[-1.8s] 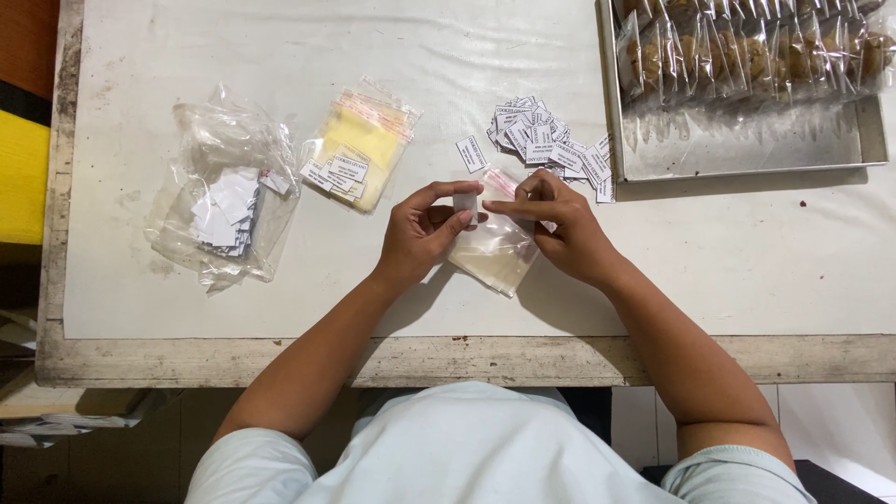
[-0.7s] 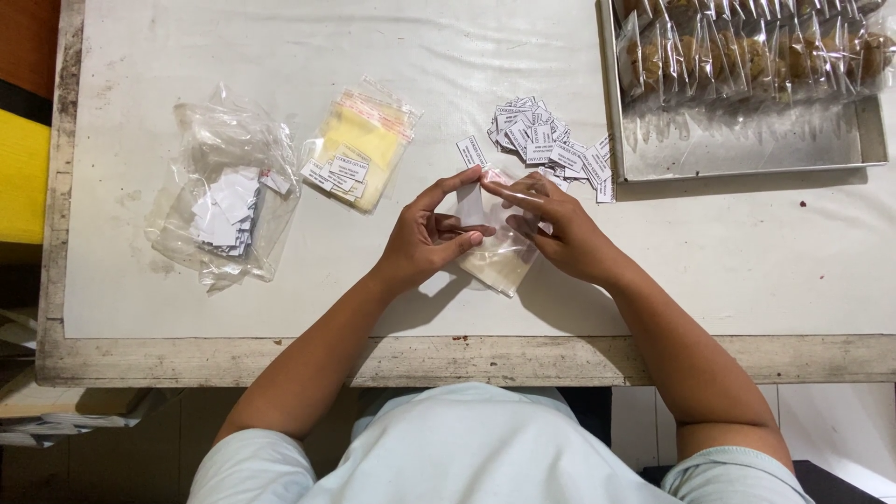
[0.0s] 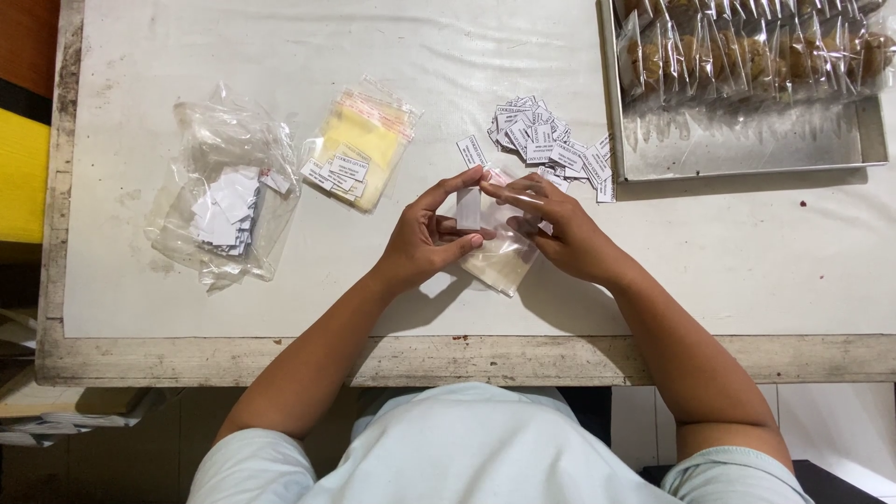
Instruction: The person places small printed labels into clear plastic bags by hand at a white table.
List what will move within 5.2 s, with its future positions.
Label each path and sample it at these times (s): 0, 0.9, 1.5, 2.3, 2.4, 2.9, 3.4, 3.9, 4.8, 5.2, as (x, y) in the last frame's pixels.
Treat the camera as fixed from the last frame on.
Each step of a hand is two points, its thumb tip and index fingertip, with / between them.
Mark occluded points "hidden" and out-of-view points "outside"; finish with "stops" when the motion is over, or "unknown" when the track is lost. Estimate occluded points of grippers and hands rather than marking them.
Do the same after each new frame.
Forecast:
clear plastic bag: (493, 217) (493, 217) (492, 205) (499, 192) (499, 194) stops
small printed label: (469, 207) (467, 209) (465, 194) (474, 180) (473, 182) (469, 187) stops
left hand: (483, 246)/(481, 171) (475, 229)/(480, 170) (472, 216)/(475, 158) (468, 201)/(474, 172) stops
right hand: (509, 222)/(486, 186) (510, 219)/(486, 185) (507, 210)/(490, 176) (521, 208)/(501, 184) (522, 210)/(502, 185) (523, 212)/(503, 185) (517, 215)/(493, 186) stops

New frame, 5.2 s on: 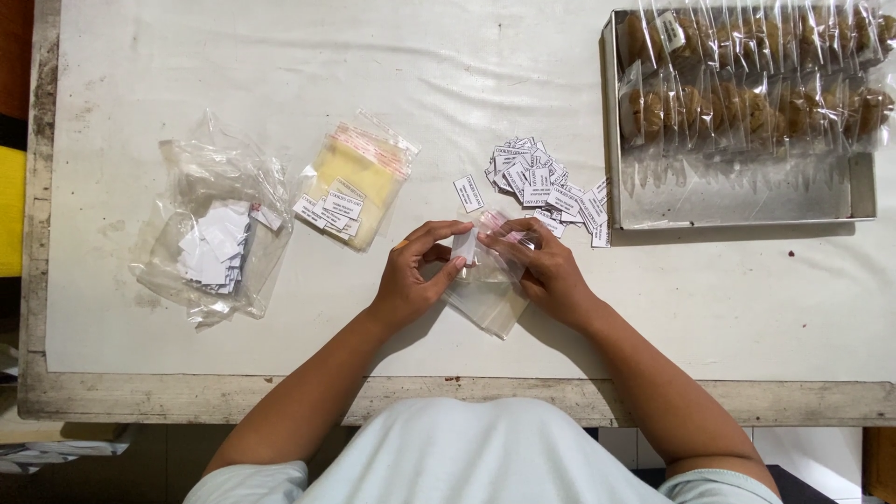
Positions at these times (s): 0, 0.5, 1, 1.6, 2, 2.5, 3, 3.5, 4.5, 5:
clear plastic bag: (490, 255) (489, 253) (488, 257) (487, 266) (484, 268) (358, 199) stops
small printed label: (463, 246) (462, 245) (460, 249) (459, 256) (447, 257) (347, 215) (329, 225) stops
clear plastic bag: hidden hidden hidden hidden hidden (494, 285) (494, 285) (494, 286) (478, 283) (470, 272)
small printed label: hidden hidden hidden hidden hidden hidden hidden (563, 205) (562, 212) (522, 255)
left hand: (462, 260)/(469, 229) (461, 259)/(467, 226) (459, 258)/(465, 230) (463, 264)/(466, 228) (453, 257)/(456, 225) (330, 195)/(341, 194) (475, 266)/(455, 232) (455, 250)/(450, 244) (429, 234)/(433, 217) (423, 235)/(417, 218)
right hand: (506, 263)/(485, 242) (507, 265)/(484, 242) (508, 264)/(481, 244) (515, 270)/(483, 252) (529, 239)/(526, 220) (561, 218)/(561, 192) (558, 211)/(556, 190) (570, 202)/(560, 198) (568, 211)/(564, 207) (521, 261)/(507, 248)

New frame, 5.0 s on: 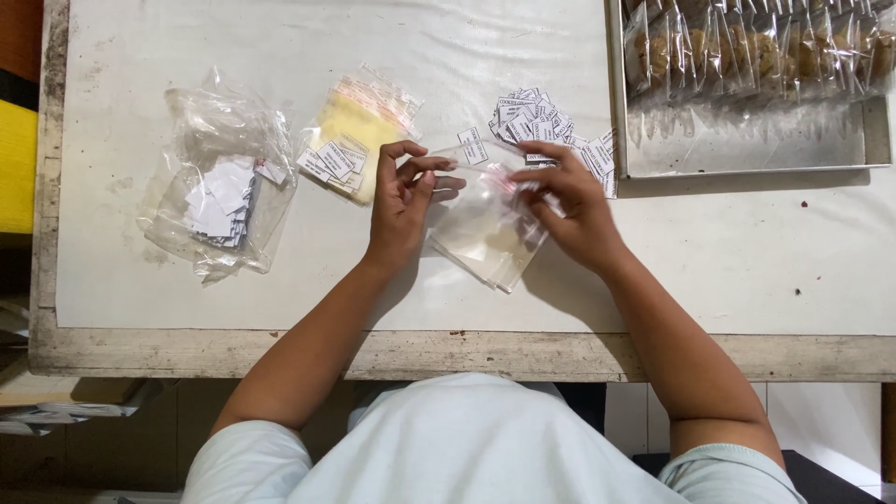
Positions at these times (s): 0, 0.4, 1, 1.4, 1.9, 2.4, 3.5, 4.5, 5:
clear plastic bag: (473, 196) (464, 190) (425, 155) (409, 152) (474, 205) (491, 220) (499, 216) (487, 220) (498, 230)
small printed label: (526, 190) (510, 217) (521, 195) (522, 189) (538, 196) (519, 206) (519, 232) (528, 194) (497, 223)
left hand: (426, 171)/(420, 154) (423, 167)/(438, 170) (408, 158)/(408, 145) (394, 153)/(355, 124) (451, 190)/(390, 133) (478, 222)/(436, 166) (470, 235)/(473, 233) (479, 227)/(482, 227) (479, 219)/(486, 203)
right hand: (526, 198)/(511, 182) (518, 211)/(499, 200) (528, 195)/(519, 176) (527, 196)/(524, 170) (527, 200)/(538, 192) (519, 200)/(522, 199) (536, 251)/(533, 255) (532, 203)/(519, 209) (507, 215)/(522, 208)

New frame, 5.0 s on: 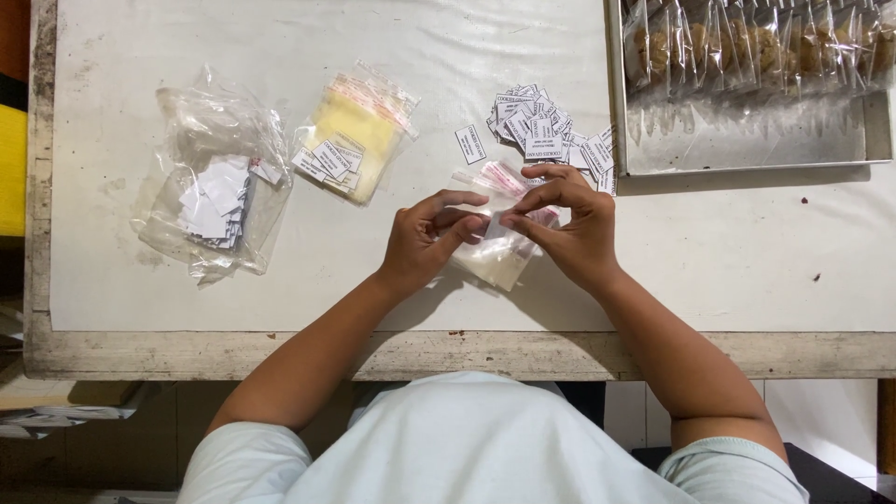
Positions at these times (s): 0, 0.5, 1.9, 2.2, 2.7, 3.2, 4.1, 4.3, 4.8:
clear plastic bag: (497, 231) (494, 226) (493, 209) (492, 213) (493, 212) (488, 214) (474, 188) (363, 134) (359, 136)
small printed label: (496, 224) (478, 207) (475, 197) (468, 196) (462, 203) (456, 209) (431, 189) (399, 179) (342, 160)
left hand: (477, 220)/(484, 203) (477, 220)/(472, 179) (467, 206)/(452, 183) (473, 214)/(466, 167) (484, 238)/(470, 163) (490, 246)/(475, 162) (443, 186)/(393, 125) (374, 142)/(378, 143) (324, 178)/(354, 151)
right hand: (506, 215)/(521, 209) (522, 199)/(511, 193) (523, 210)/(492, 200) (523, 214)/(487, 201) (519, 216)/(481, 207) (516, 221)/(476, 211) (736, 125)/(734, 81) (830, 123)/outside (627, 139)/(646, 99)

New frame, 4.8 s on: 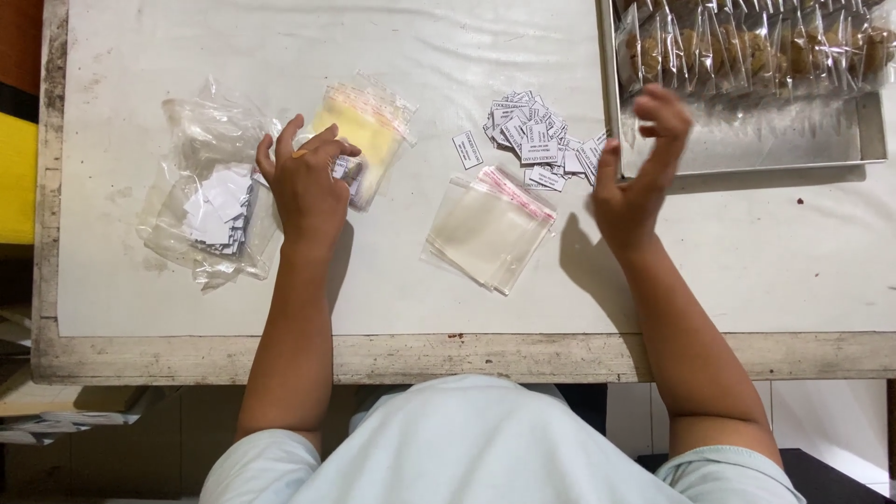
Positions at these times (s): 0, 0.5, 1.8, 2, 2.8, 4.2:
clear plastic bag: (490, 228) (490, 228) (473, 216) (448, 213) (482, 247) (473, 227)
left hand: (324, 186)/(352, 159) (483, 237)/(469, 195) (445, 197)/(445, 202) (432, 193)/(431, 199) (468, 221)/(462, 219) (457, 207)/(441, 184)
right hand: (618, 144)/(634, 104) (546, 168)/(529, 154) (859, 179)/(877, 166) unknown

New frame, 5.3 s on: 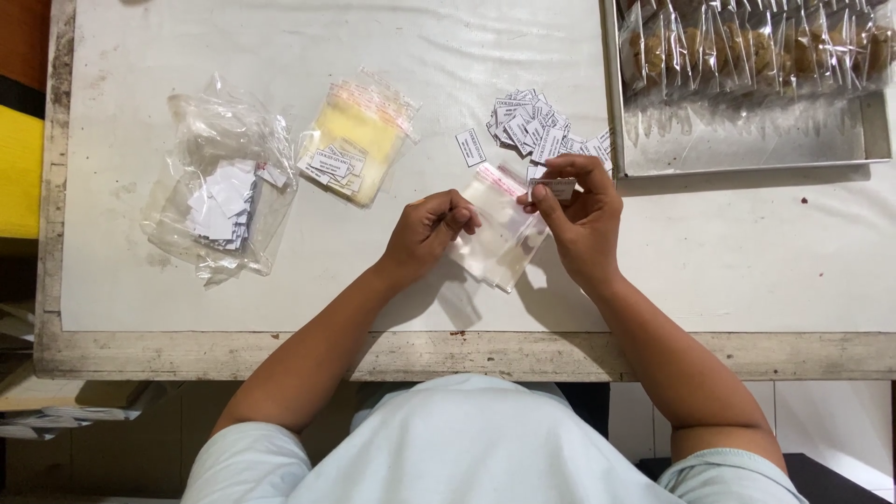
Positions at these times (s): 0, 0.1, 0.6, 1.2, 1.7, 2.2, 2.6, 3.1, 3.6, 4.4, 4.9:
clear plastic bag: (487, 231) (487, 230) (485, 249) (484, 252) (481, 250) (487, 245) (488, 242) (483, 245) (482, 227) stops
small printed label: (553, 188) (533, 196) (505, 219) (493, 227) (492, 224) (499, 220) (504, 214) (497, 222) (511, 200) (507, 200) (504, 189)
left hand: (468, 207)/(474, 224) (467, 205)/(476, 209) (481, 215)/(478, 218) (491, 235)/(479, 233) (486, 226)/(477, 219) (484, 222)/(479, 217) (484, 222)/(470, 222) (484, 222)/(472, 219) (477, 218)/(477, 201) (468, 206)/(462, 182) (466, 209)/(467, 189)
right hand: (532, 187)/(546, 170) (521, 195)/(530, 182) (497, 230)/(506, 206) (497, 228)/(496, 217) (493, 234)/(488, 212) (505, 220)/(506, 198) (508, 217)/(511, 196) (503, 225)/(496, 202) (513, 202)/(514, 180) (514, 205)/(521, 193) (516, 208)/(518, 192)

